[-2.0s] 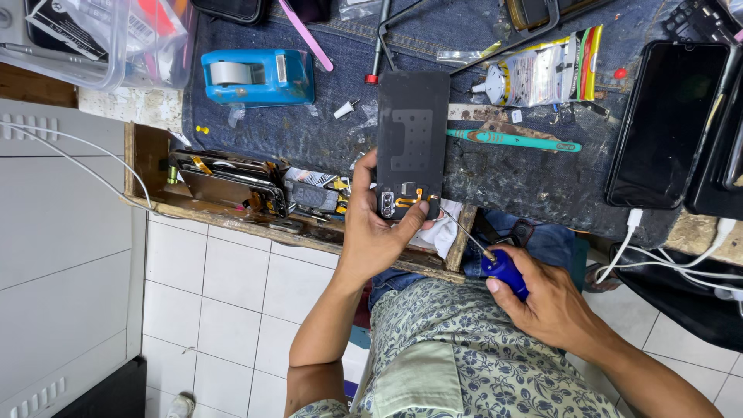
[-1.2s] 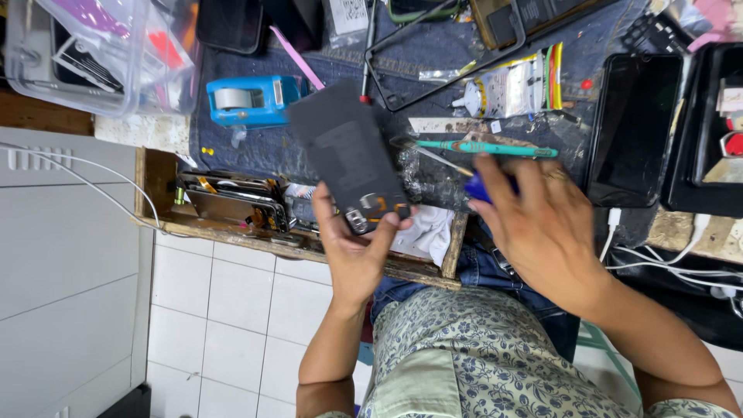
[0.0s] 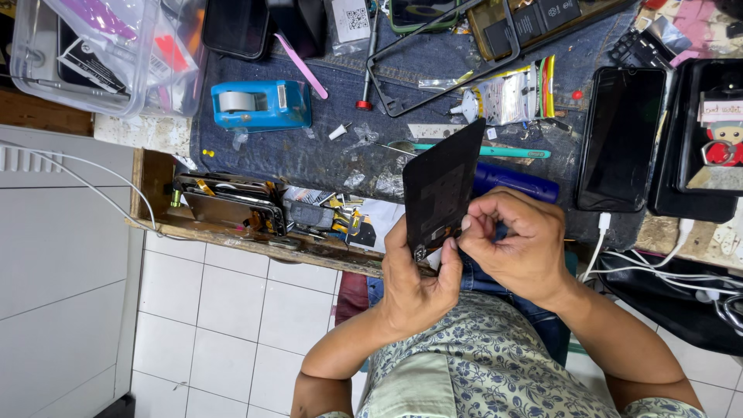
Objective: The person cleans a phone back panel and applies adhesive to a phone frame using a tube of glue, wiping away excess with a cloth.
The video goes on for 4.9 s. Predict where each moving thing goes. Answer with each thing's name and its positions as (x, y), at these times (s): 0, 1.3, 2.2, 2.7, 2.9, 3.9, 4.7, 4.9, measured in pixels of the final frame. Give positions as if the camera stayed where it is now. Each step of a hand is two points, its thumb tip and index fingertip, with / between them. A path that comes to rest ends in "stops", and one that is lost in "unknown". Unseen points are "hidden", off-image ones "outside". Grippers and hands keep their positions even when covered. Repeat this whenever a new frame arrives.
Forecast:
black phone back panel: (441, 189) (467, 185) (458, 179) (470, 179) (451, 165) (419, 182) (370, 194) (412, 222)
left hand: (453, 244)/(417, 209) (471, 239)/(442, 199) (460, 235)/(435, 190) (464, 232)/(438, 184) (453, 234)/(426, 172) (443, 240)/(406, 198) (402, 246)/(348, 210) (392, 285)/(371, 218)
right hand: (465, 218)/(472, 211) (490, 231)/(497, 219) (490, 222)/(485, 222) (481, 223)/(494, 220) (485, 233)/(492, 226) (461, 234)/(467, 228) (463, 246)/(464, 250) (471, 270)/(488, 225)

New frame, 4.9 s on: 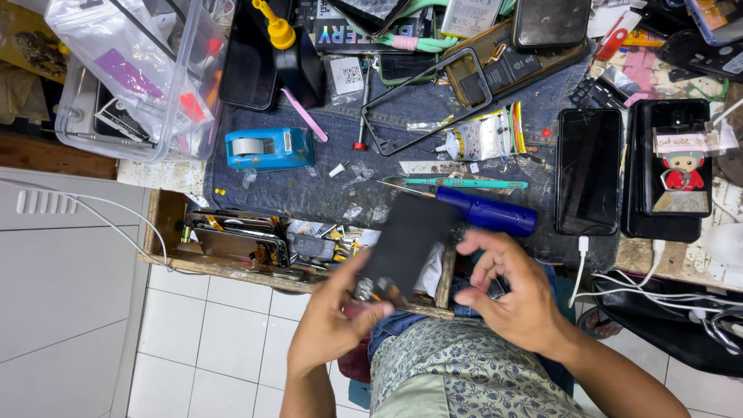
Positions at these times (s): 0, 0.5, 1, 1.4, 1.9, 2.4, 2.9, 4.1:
black phone back panel: (406, 248) (452, 235) (458, 243) (464, 238) (420, 241) (397, 243) (319, 188) (345, 159)
blue rotary glue remover tool: (484, 211) (484, 211) (484, 211) (484, 211) (484, 211) (484, 211) (477, 204) (499, 339)
left hand: (390, 308)/(369, 245) (386, 260)/(373, 244) (390, 249)/(383, 235) (383, 245)/(393, 245) (400, 252)/(398, 247) (426, 249)/(418, 218) (350, 205)/(293, 172) (452, 350)/(433, 349)
right hand: (462, 291)/(475, 248) (487, 265)/(477, 251) (484, 273)/(480, 261) (489, 270)/(483, 260) (480, 269)/(481, 254) (455, 285)/(459, 263) (471, 232)/(489, 186) (495, 352)/(507, 330)

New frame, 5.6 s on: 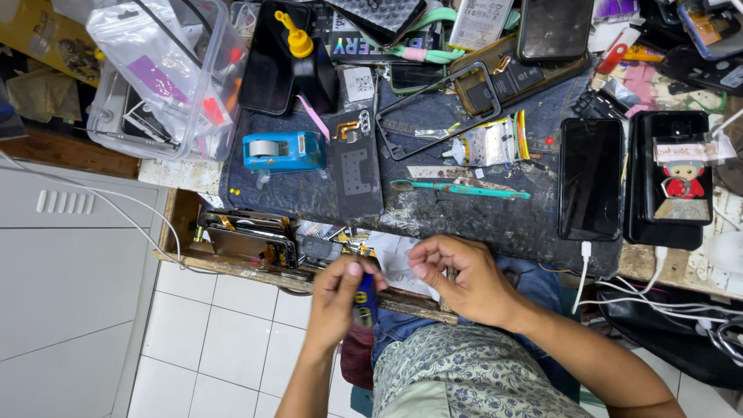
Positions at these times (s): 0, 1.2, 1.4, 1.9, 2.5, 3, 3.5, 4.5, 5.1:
blue rotary glue remover tool: (365, 300) (313, 264) (326, 261) stops
yellow and silver glue tube: (490, 143) (490, 143) (500, 142) (492, 224) (519, 265) (581, 254) (572, 256) (584, 236) (532, 222)
dark blue phone frame: (438, 110) (438, 110) (438, 110) (438, 110) (438, 110) (431, 79) (438, 174) (462, 219) (477, 234)
left hand: (359, 264)/(374, 273) (372, 262)/(361, 252) (383, 261)/(375, 256) (440, 228)/(440, 219) (441, 170)/(417, 110) (439, 115)/(439, 56) (398, 197)/(487, 159) (458, 267)/(438, 188) (450, 274)/(440, 194)
right hand: (416, 273)/(414, 255) (518, 142)/(545, 115) (536, 140)/(544, 128) (526, 244)/(539, 229) (524, 281)/(527, 247) (591, 275)/(594, 244) (584, 275)/(585, 245) (576, 245)/(582, 226) (528, 230)/(530, 210)

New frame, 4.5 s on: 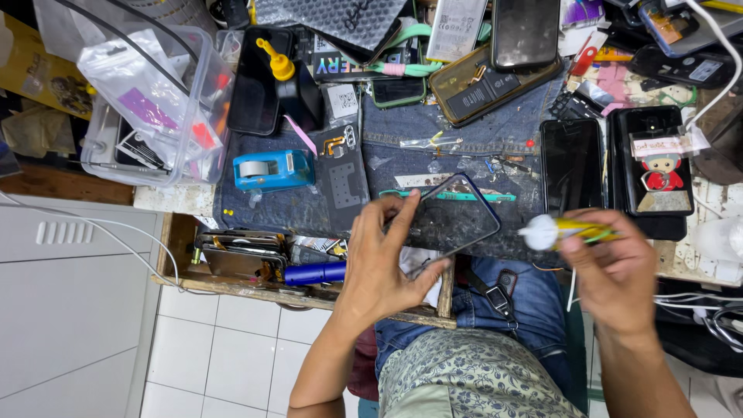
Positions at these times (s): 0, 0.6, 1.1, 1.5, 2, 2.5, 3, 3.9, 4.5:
yellow and silver glue tube: (565, 232) (515, 222) (472, 205) (478, 197) (453, 205) (442, 203) (447, 203) (462, 205) (478, 208)
dark blue phone frame: (443, 223) (461, 236) (456, 237) (452, 228) (461, 238) (461, 239) (463, 240) (466, 240) (470, 242)
left hand: (444, 270)/(417, 194) (438, 278)/(421, 199) (431, 281)/(403, 191) (431, 270)/(407, 188) (435, 282)/(399, 188) (435, 282)/(392, 185) (436, 280)/(392, 184) (439, 281)/(392, 184) (442, 282)/(395, 184)
right hand: (558, 242)/(564, 223) (513, 229)/(513, 210) (477, 211)/(465, 184) (473, 202)/(466, 187) (457, 209)/(443, 194) (451, 208)/(436, 194) (461, 207)/(445, 197) (487, 209)/(462, 199) (504, 214)/(479, 201)

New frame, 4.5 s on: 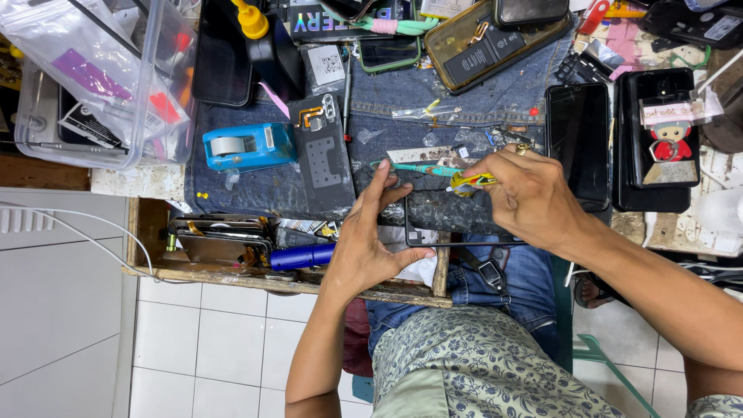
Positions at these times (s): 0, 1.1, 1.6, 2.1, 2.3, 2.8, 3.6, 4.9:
yellow and silver glue tube: (472, 181) (514, 181) (525, 183) (548, 185) (558, 185) (567, 197) (565, 236) (491, 266)
dark blue phone frame: (464, 218) (472, 216) (471, 217) (472, 217) (473, 216) (475, 216) (473, 214) (427, 259)
left hand: (436, 261)/(382, 158) (436, 260)/(383, 158) (436, 260)/(384, 160) (434, 256)/(387, 161) (435, 255)/(390, 161) (437, 252)/(390, 163) (436, 251)/(388, 163) (318, 187)/(375, 171)
right hand: (500, 187)/(474, 174) (544, 185)/(518, 174) (558, 190)/(533, 176) (580, 194)/(556, 179) (591, 194)/(571, 181) (598, 212)/(575, 189) (591, 244)/(570, 227) (500, 277)/(483, 263)

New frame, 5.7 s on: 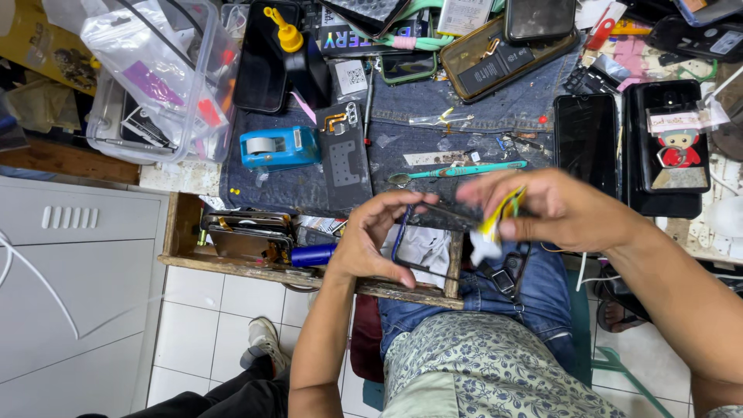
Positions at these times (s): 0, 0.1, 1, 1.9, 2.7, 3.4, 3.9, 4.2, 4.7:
yellow and silver glue tube: (496, 224) (511, 183) (461, 183) (495, 191) (535, 206) (563, 216) (547, 218) (543, 240) (427, 257)
dark blue phone frame: (447, 246) (462, 234) (474, 230) (475, 227) (476, 227) (473, 226) (419, 232) (433, 234) (321, 265)
left hand: (412, 285)/(421, 197) (418, 271)/(418, 187) (432, 261)/(395, 162) (436, 259)/(398, 163) (433, 258)/(397, 164) (433, 255)/(397, 163) (428, 295)/(347, 214) (464, 272)/(418, 190) (353, 297)/(277, 227)
right hand: (503, 235)/(493, 225) (508, 191)/(497, 176) (480, 184)/(458, 170) (525, 197)/(496, 185) (565, 212)/(536, 198) (591, 225)/(564, 206) (562, 238)/(554, 210) (557, 259)/(545, 229) (431, 271)/(437, 248)

